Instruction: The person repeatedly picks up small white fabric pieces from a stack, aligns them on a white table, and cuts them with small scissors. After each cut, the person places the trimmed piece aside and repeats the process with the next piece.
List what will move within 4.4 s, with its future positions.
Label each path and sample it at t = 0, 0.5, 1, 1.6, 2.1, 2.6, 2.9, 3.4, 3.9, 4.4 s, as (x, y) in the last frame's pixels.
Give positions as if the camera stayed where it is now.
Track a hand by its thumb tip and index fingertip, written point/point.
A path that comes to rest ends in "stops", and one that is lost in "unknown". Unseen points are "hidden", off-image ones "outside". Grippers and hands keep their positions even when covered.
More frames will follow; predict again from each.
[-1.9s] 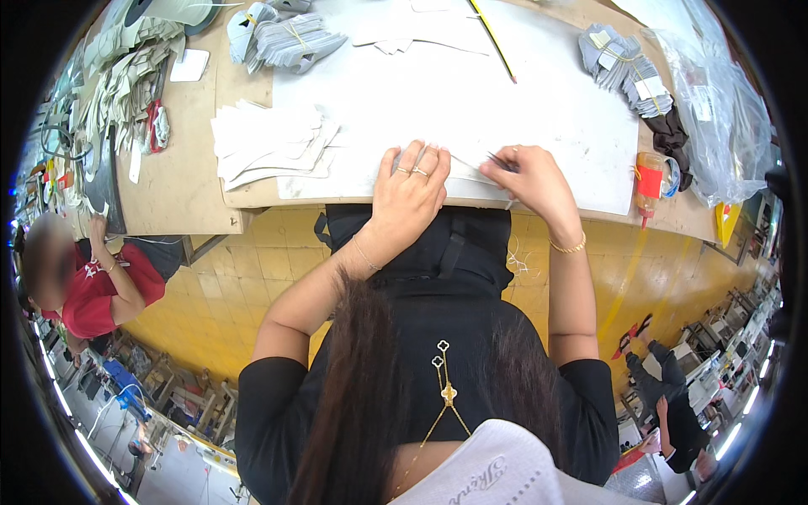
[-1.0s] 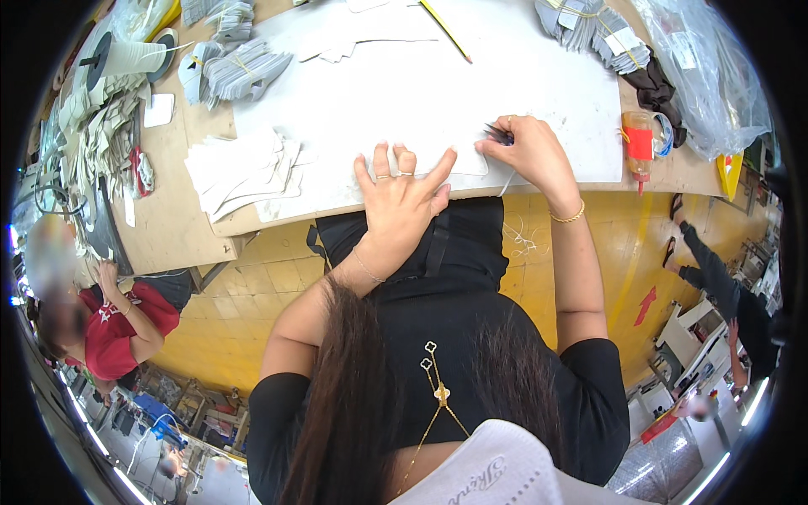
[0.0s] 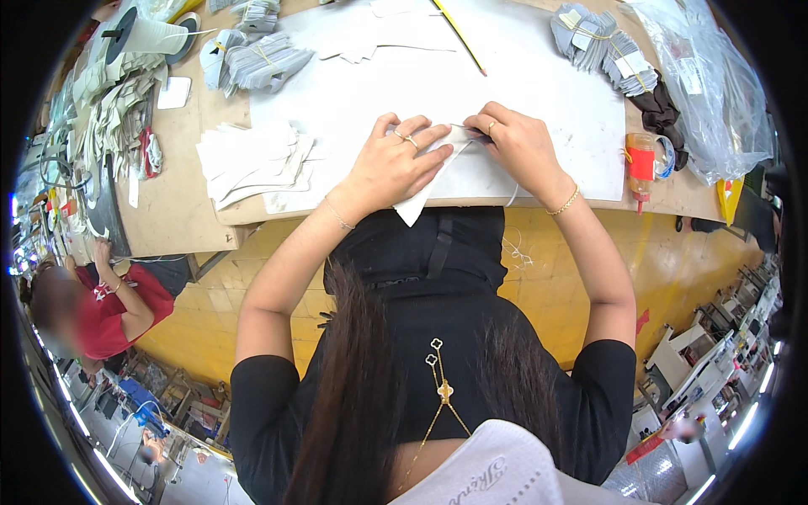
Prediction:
small dark thread snips: (481, 138) (484, 150) (496, 145) (480, 149) (481, 152) (464, 176) (455, 174) (411, 140) (440, 168) (441, 171)
curved white fabric piece: (431, 170) (428, 174) (443, 184) (469, 189) (466, 188) (457, 181) (450, 175) (410, 147) (409, 146) (412, 152)
left hand: (433, 163)/(446, 149) (435, 163)/(447, 149) (439, 163)/(451, 144) (442, 170)/(450, 147) (440, 166)/(448, 147) (441, 163)/(443, 145) (440, 155)/(446, 137) (392, 120)/(406, 86) (395, 130)/(405, 97) (391, 149)/(417, 124)
right hand: (482, 132)/(472, 124) (494, 145)/(472, 125) (491, 146)/(479, 121) (473, 149)/(473, 134) (462, 149)/(466, 139) (471, 167)/(464, 144) (469, 168)/(462, 142) (425, 129)/(421, 115) (443, 159)/(432, 144) (446, 164)/(437, 149)

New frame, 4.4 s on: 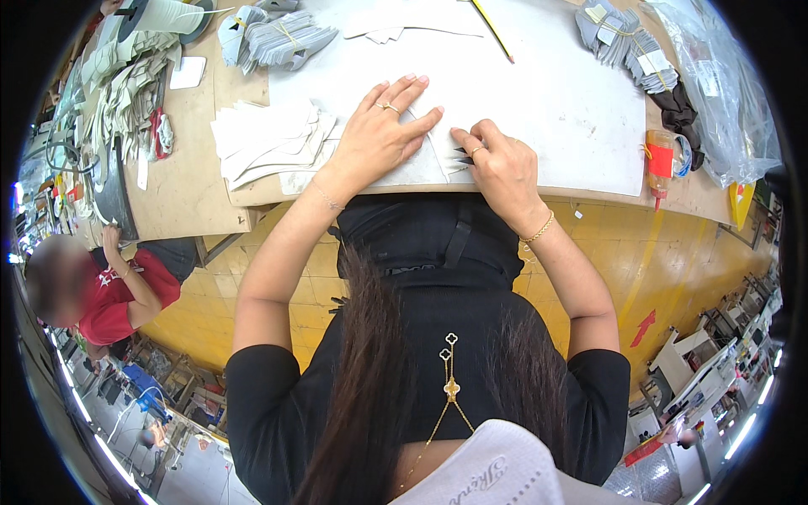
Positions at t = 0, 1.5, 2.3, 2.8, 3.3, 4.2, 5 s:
small dark thread snips: (465, 157) hidden (519, 177) (508, 173) (567, 145) (624, 156) (489, 148)
curved white fabric piece: (436, 136) (442, 161) (434, 152) (428, 160) (410, 8) (403, 5) (403, 5)
curved white fabric piece: (261, 125) (261, 125) (261, 125) (261, 125) (261, 125) (481, 172) (428, 163)
thin white tape strip: hidden hidden (486, 152) (481, 160) (533, 174) (566, 174) (461, 164)
left hand: (414, 133)/(441, 109) (442, 151)/(462, 124) (452, 149)/(447, 139) (453, 158)/(447, 147) (376, 23)/outside (438, 146)/(415, 114) (424, 139)/(420, 138)
right hand: (469, 150)/(461, 135) (507, 185)/(490, 160) (507, 179)/(514, 153) (498, 175)/(502, 157) (543, 141)/(561, 108) (588, 146)/(613, 89) (453, 141)/(455, 126)

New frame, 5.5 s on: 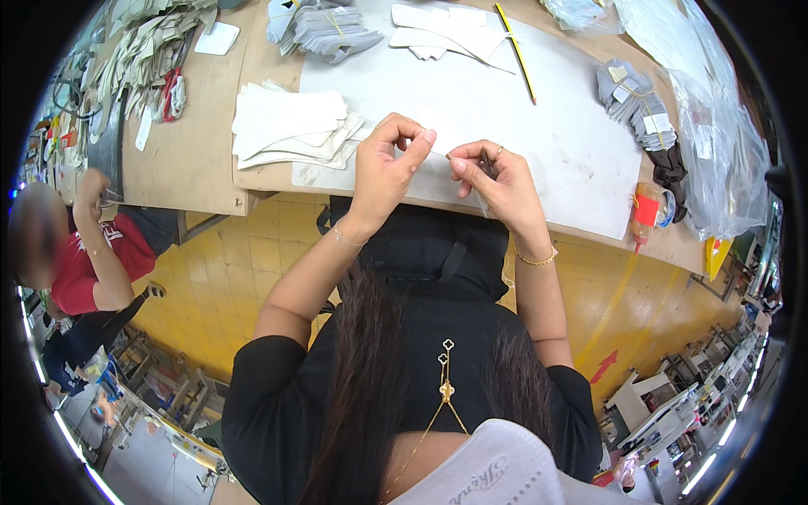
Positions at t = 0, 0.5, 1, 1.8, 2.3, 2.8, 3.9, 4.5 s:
small dark thread snips: (484, 165) (485, 160) (464, 112) (459, 112) (516, 176) (512, 167) (491, 139) (514, 153)
curved white fabric piece: (429, 170) (429, 170) (440, 169) (439, 166) (445, 152) (447, 149) (415, 132) (417, 133)
thin white tape strip: (477, 192) (479, 195) (479, 184) (480, 182) (500, 214) (503, 211) (502, 200) (510, 209)
left hand: (432, 135)/(431, 139) (434, 139)/(433, 137) (433, 157)/(431, 136) (431, 156)/(428, 131) (427, 154)/(437, 120) (425, 165)/(461, 146) (417, 167)/(441, 133) (430, 172)/(454, 140)
right hand: (452, 163)/(448, 162) (448, 152)/(445, 155) (433, 109)/(439, 120) (435, 114)/(445, 129) (492, 168)/(498, 185) (489, 163)/(503, 174) (468, 143)/(483, 157) (491, 150)/(510, 163)

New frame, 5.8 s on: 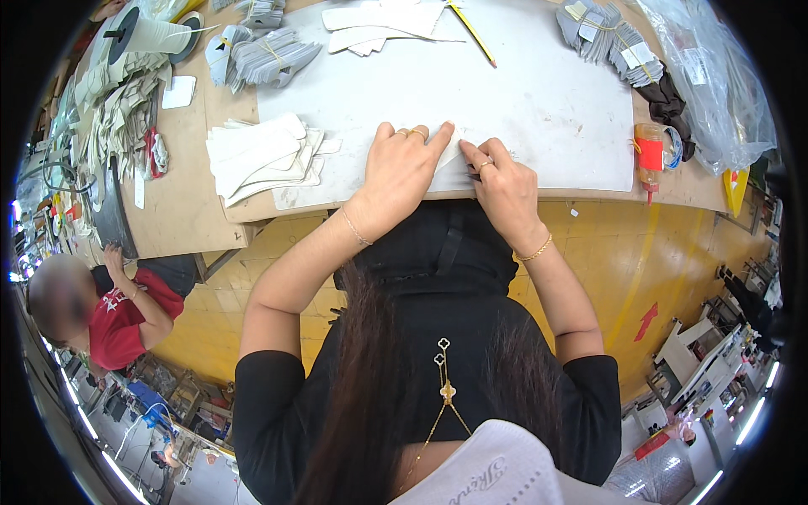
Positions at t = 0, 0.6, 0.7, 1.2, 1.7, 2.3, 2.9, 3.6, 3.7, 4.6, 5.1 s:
small dark thread snips: (475, 173) (465, 118) (464, 111) (473, 130) (461, 156) (453, 164) (446, 154) (476, 164) (477, 164) (497, 167) (493, 160)
curved white fabric piece: (423, 158) (456, 142) (454, 140) (451, 153) (444, 150) (439, 150) (418, 137) (417, 139) (418, 140) (422, 150) (425, 153)
thin white tape strip: hidden (513, 184) (511, 173) (509, 200) hidden hidden hidden hidden hidden (484, 164) (473, 153)
left hand: (425, 149)/(447, 121) (423, 135)/(412, 111) (422, 136)/(415, 112) (419, 154)/(412, 127) (415, 152)/(411, 127) (417, 150)/(418, 120) (395, 137)/(400, 102) (405, 153)/(423, 125) (407, 154)/(424, 126) (428, 149)/(423, 129) (422, 150)/(421, 143)
right hand: (480, 166)/(463, 141) (476, 108)/(432, 101) (470, 102)/(430, 99) (452, 130)/(456, 124) (463, 147)/(445, 127) (464, 152)/(440, 127) (447, 147)/(428, 126) (479, 157)/(458, 137) (485, 156)/(457, 137) (492, 174)/(503, 156) (486, 156)/(493, 147)

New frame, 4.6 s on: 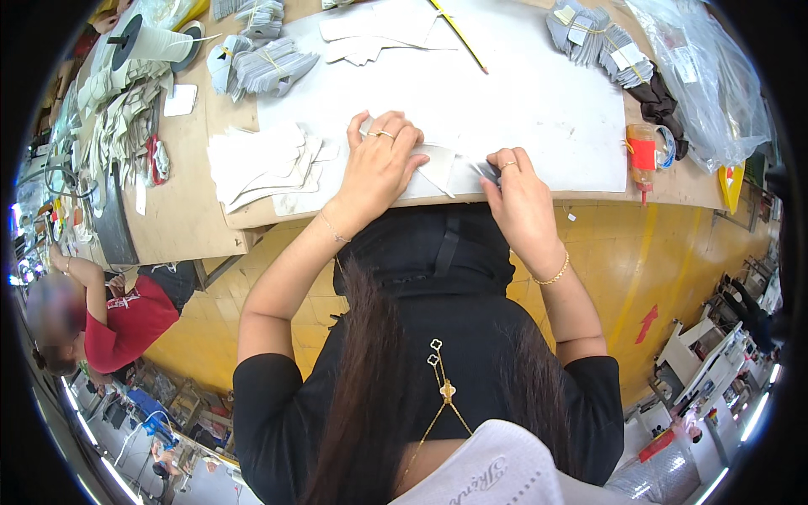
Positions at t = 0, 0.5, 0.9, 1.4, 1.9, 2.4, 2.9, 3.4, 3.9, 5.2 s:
small dark thread snips: (490, 173) (486, 166) (511, 131) (500, 125) (515, 104) (577, 114) (590, 128) (567, 148) hidden hidden
curved white fabric piece: (417, 159) (419, 162) (387, 36) (371, 32) stops
curved white fabric piece: (255, 149) (255, 149) (255, 149) (255, 149) (255, 149) (263, 155) (267, 199) (406, 138) (404, 170) (405, 158)
thin white tape strip: (477, 170) (466, 160) (468, 163) (470, 167) (485, 147) (516, 166) (523, 178) (516, 184) hidden hidden
left hand: (423, 157)/(417, 138) (417, 158)/(415, 151) (400, 57)/(382, 18) (444, 134)/(450, 135) (261, 163)/(251, 143) (257, 167)/(244, 155) (265, 212)/(256, 202) (403, 142)/(411, 117) (392, 170)/(392, 153) (392, 170)/(384, 140)
right hand: (485, 179)/(496, 161) (479, 163)/(486, 154) (486, 129)/(496, 119) (435, 83)/(445, 79) (467, 97)/(468, 94) (544, 86)/(546, 86) (565, 102)/(571, 103) (528, 128)/(539, 128) (413, 144)/(417, 141) (445, 174)/(427, 156)

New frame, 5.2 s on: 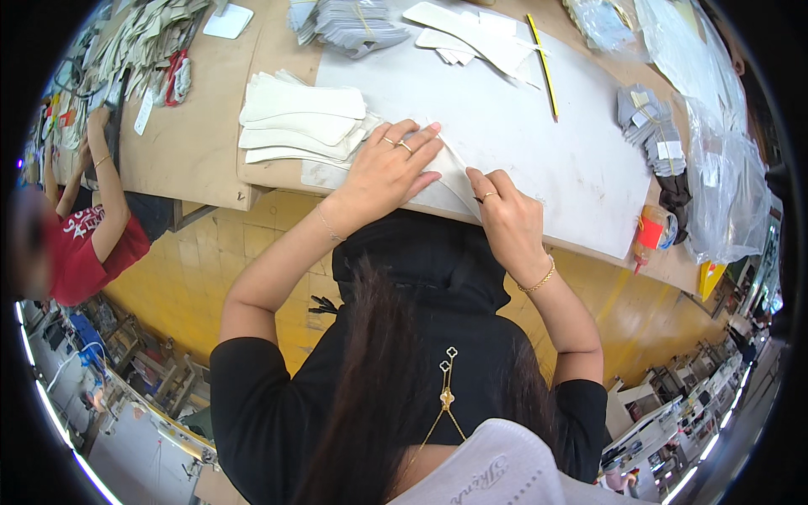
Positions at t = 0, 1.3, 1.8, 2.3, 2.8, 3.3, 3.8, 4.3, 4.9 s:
small dark thread snips: hidden hidden hidden hidden (520, 197) (510, 214) (511, 222) (501, 228) (510, 171)
curved white fabric piece: (451, 168) (441, 158) (448, 173) (445, 173) (465, 185) (470, 185) (470, 185) (470, 186) (447, 207)
thin white tape strip: hidden hidden hidden hidden (506, 187) (504, 195) (504, 192) (516, 204) (531, 219)
left hand: (433, 175)/(438, 144) (427, 177)/(457, 149) (424, 184)/(454, 159) (442, 194)/(476, 179) (447, 195)/(493, 180) (446, 189)/(495, 177) (450, 190)/(495, 178) (453, 190)/(497, 177) (452, 189)/(471, 172)
right hand: (484, 196)/(474, 174) (475, 185)/(462, 162) (512, 219)/(502, 195) (508, 216)/(500, 191) (514, 194)/(516, 185) (506, 210)/(511, 195) (516, 212)/(513, 196) (508, 228)/(504, 202) (509, 163)/(490, 153)

